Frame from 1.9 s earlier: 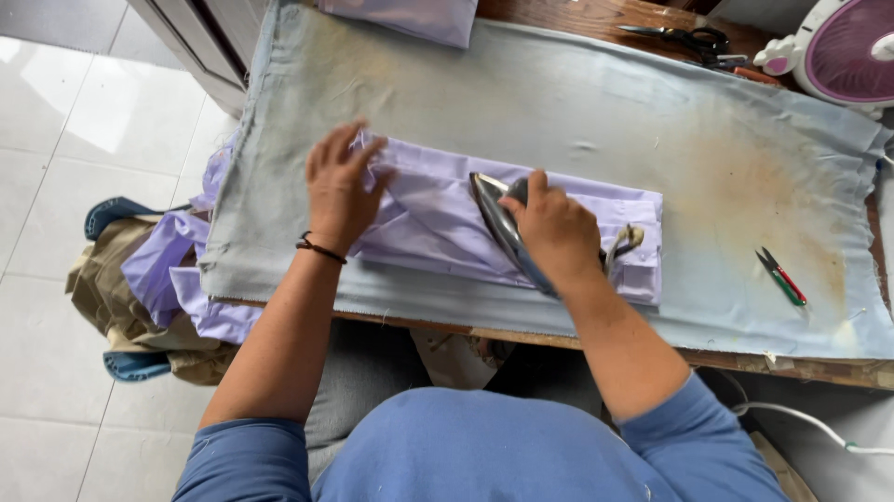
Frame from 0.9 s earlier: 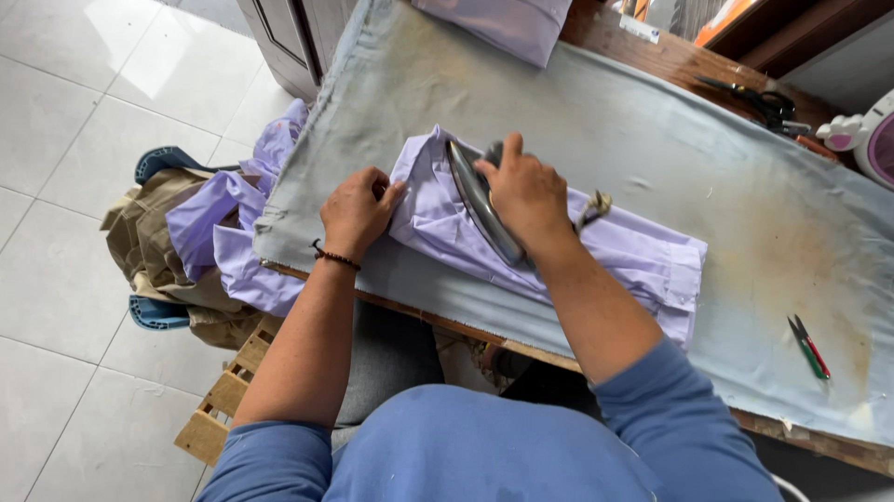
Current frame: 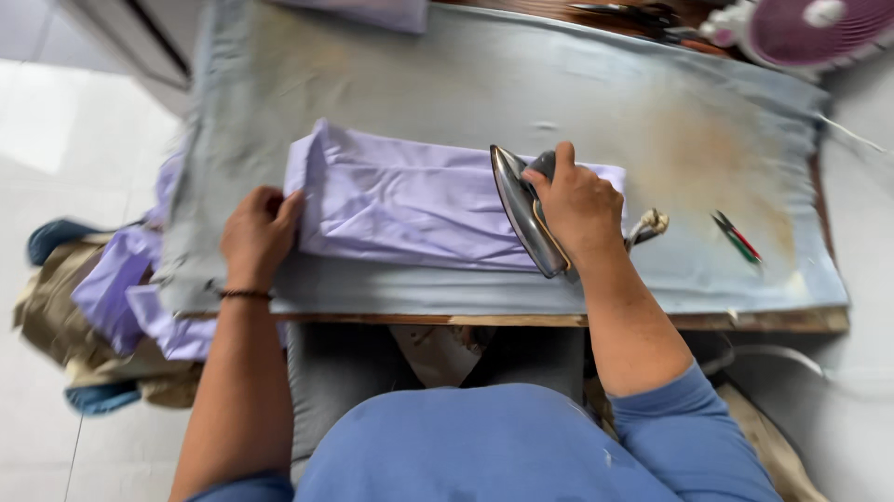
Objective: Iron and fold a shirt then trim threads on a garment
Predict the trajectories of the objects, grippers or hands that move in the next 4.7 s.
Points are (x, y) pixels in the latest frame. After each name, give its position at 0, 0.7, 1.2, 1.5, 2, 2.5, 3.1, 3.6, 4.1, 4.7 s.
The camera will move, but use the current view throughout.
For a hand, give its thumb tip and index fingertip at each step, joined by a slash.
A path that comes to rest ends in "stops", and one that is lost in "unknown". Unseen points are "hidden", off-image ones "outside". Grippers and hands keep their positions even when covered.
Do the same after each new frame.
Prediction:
grey electric iron: (538, 212) (647, 219) (680, 214) stops
lavender collared shirt: (447, 202) (457, 212) (436, 208) (459, 204) (600, 204) (585, 208) (551, 216) (490, 223) (493, 211) (495, 214)
left hand: (299, 195)/(283, 202) (289, 203)/(278, 215) (273, 193)/(273, 203) (352, 154)/(338, 159) (615, 201)/(628, 164) (576, 232)/(555, 181) (495, 175)/(485, 160) (423, 231)/(414, 232) (427, 140)/(420, 149) (429, 150)/(420, 154)
right hand: (527, 173)/(562, 166) (647, 179)/(675, 183) (468, 176)/(469, 125) (478, 165)/(464, 139) (666, 161)/(627, 126) (681, 167)/(655, 153) (596, 261)/(622, 263) (528, 153)/(543, 142) (538, 144)/(538, 151) (457, 243)/(465, 194)

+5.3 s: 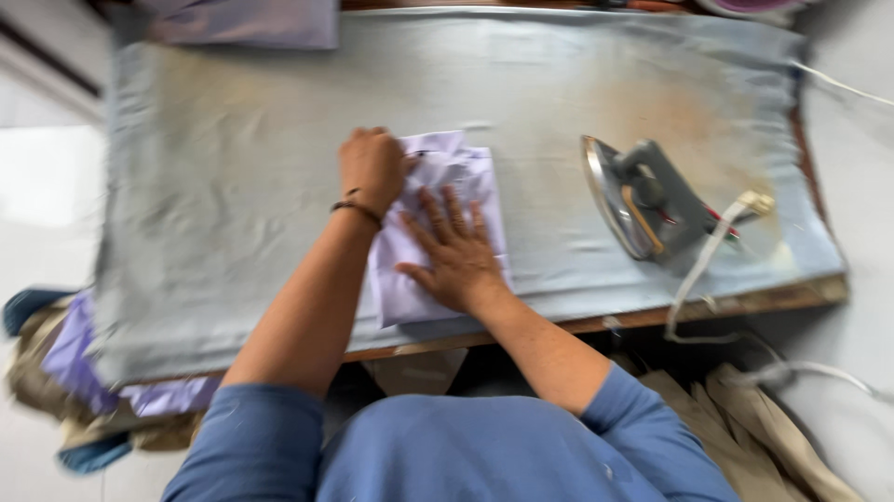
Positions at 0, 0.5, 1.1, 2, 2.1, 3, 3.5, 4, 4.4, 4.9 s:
lavender collared shirt: (440, 230) (438, 234) (431, 236) (434, 239) (433, 238) (432, 232) (433, 228) (421, 229) (423, 241) (412, 255)
red and green thread snips: (721, 223) (721, 223) (817, 256) (440, 144) (434, 147) (527, 162) stops
left hand: (410, 162)/(400, 160) (394, 150)/(391, 153) (404, 153)/(409, 146) (408, 141)/(400, 144) (408, 140)/(400, 144) (349, 143)/(345, 144) (341, 163)/(341, 154) (432, 247)/(405, 199) (389, 312)/(365, 320) (377, 326)/(354, 331)
right hand: (397, 267)/(401, 215) (785, 220)/(784, 214) (817, 248)/(837, 249) (429, 148)/(438, 143) (428, 153)/(434, 146) (486, 131)/(506, 109) (477, 152)/(483, 160) (419, 249)/(439, 195) (421, 322)/(420, 267) (620, 169)/(662, 156)

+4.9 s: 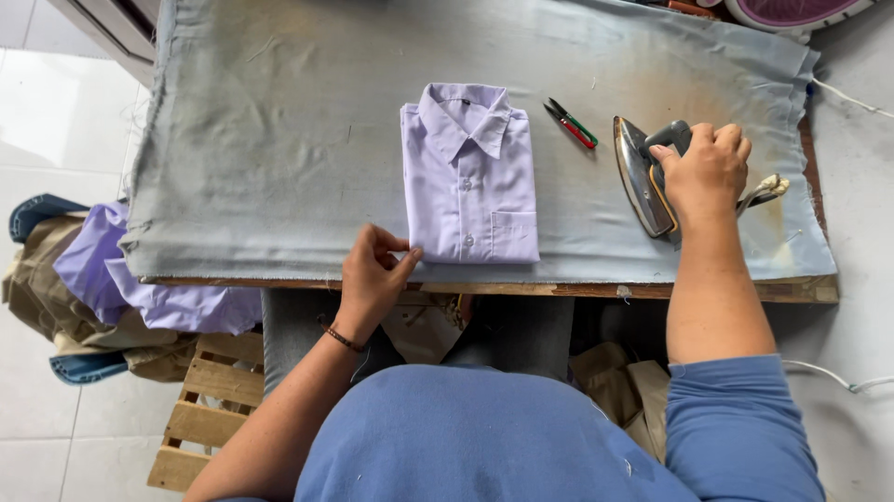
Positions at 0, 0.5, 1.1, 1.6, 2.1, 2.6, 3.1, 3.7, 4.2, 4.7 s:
grey electric iron: (664, 174) (507, 219) (460, 262) (512, 162) (517, 149) (456, 159) (456, 174) (584, 176) (528, 198) (594, 233)
left hand: (417, 252)/(396, 253) (407, 256)/(380, 236) (353, 253)/(327, 236) (495, 263)/(494, 208) (485, 282)/(487, 230) (471, 310)/(481, 260) (459, 312)/(477, 258) (490, 187)/(503, 160) (492, 176)/(484, 139) (489, 179)/(484, 140)
right hand: (655, 146)/(697, 138) (480, 215)/(517, 193) (438, 272)/(466, 254) (493, 120)/(530, 106) (501, 104)/(533, 103) (416, 146)/(438, 122) (422, 159)/(450, 141) (586, 138)/(619, 112) (528, 151)/(559, 143) (598, 194)/(624, 186)

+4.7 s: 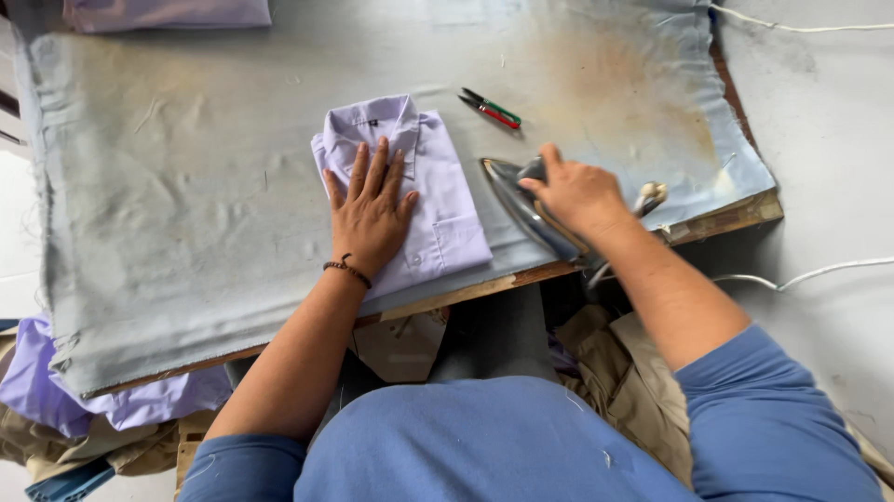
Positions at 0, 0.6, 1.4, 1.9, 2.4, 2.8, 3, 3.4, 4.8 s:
grey electric iron: (542, 209) (652, 145) stops
lavender collared shirt: (402, 195) (404, 200) outside outside outside outside stops
lavender collared shirt: (42, 379) (42, 379) (42, 379) (42, 379) (42, 379) (42, 379) (42, 379) (42, 379) (167, 444)
left hand: (416, 193)/(401, 154) (346, 174)/(329, 174) outside outside outside (233, 108)/(188, 79) (287, 221)/(247, 190) (297, 299)/(246, 266) outside
right hand: (526, 181)/(550, 165) (435, 173)/(449, 169) outside outside outside (282, 90)/(289, 54) (352, 193)/(349, 149) (372, 237)/(382, 189) outside

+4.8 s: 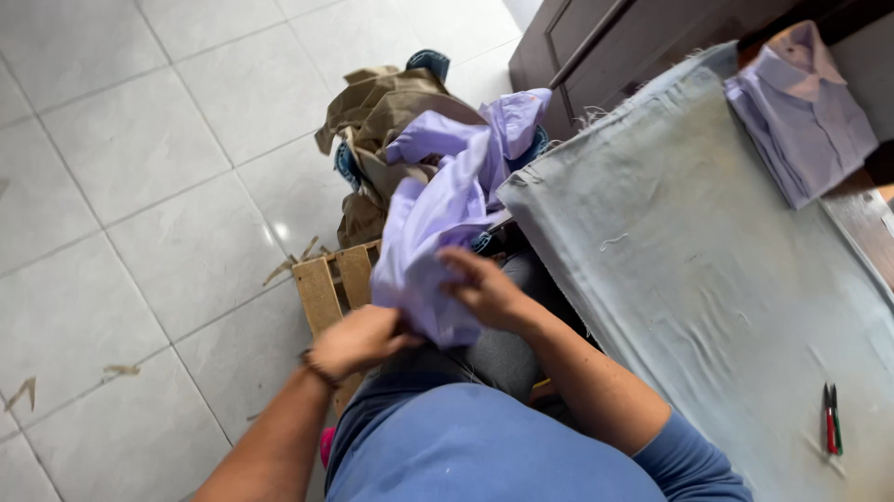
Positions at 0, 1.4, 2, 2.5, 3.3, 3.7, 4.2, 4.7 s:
red and green thread snips: (833, 420) (833, 420) (813, 453) (796, 483) (813, 416) (746, 412) (747, 387) (746, 374)
lavender collared shirt: (433, 237) outside (752, 330) (772, 339) (788, 353) (794, 356) (789, 351) (786, 349)
right hand: (443, 287)/(437, 257) outside (831, 439)/(857, 436) (792, 493)/(801, 497) (798, 381)/(791, 389) (756, 415)/(781, 389) (757, 385)/(766, 382) (756, 379)/(764, 378)

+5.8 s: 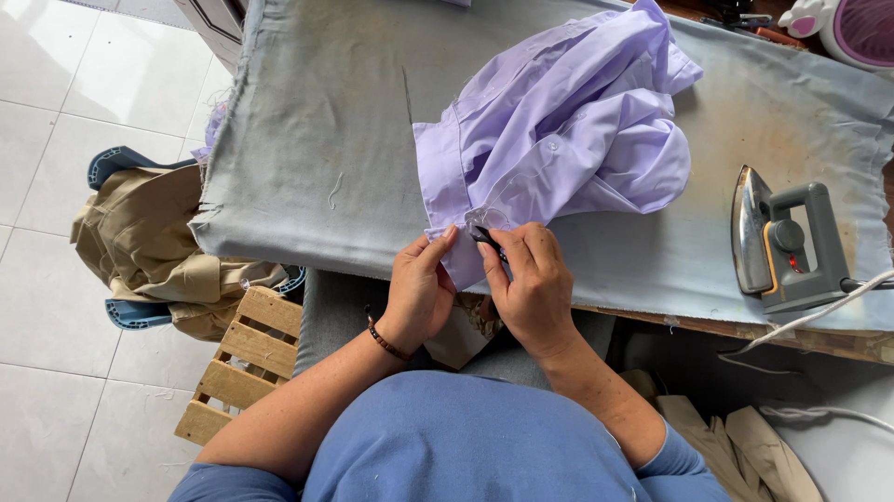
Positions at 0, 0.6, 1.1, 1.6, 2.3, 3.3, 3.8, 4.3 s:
red and green thread snips: (487, 240) (483, 241) (517, 223) (507, 254) (479, 239) (504, 245) (552, 227) (531, 244)
left hand: (453, 226)/(460, 233) (454, 230)/(462, 240) (462, 237)/(466, 238) (462, 234)/(463, 236) (461, 229)/(466, 233) (479, 244)/(479, 235) (462, 249)/(463, 244) (454, 241)/(454, 240)
right hand: (483, 243)/(494, 236) (478, 242)/(487, 236) (476, 230)/(483, 222) (494, 252)/(500, 233) (481, 241)/(483, 232) (492, 240)/(499, 232) (511, 210)/(512, 201) (485, 229)/(497, 211)

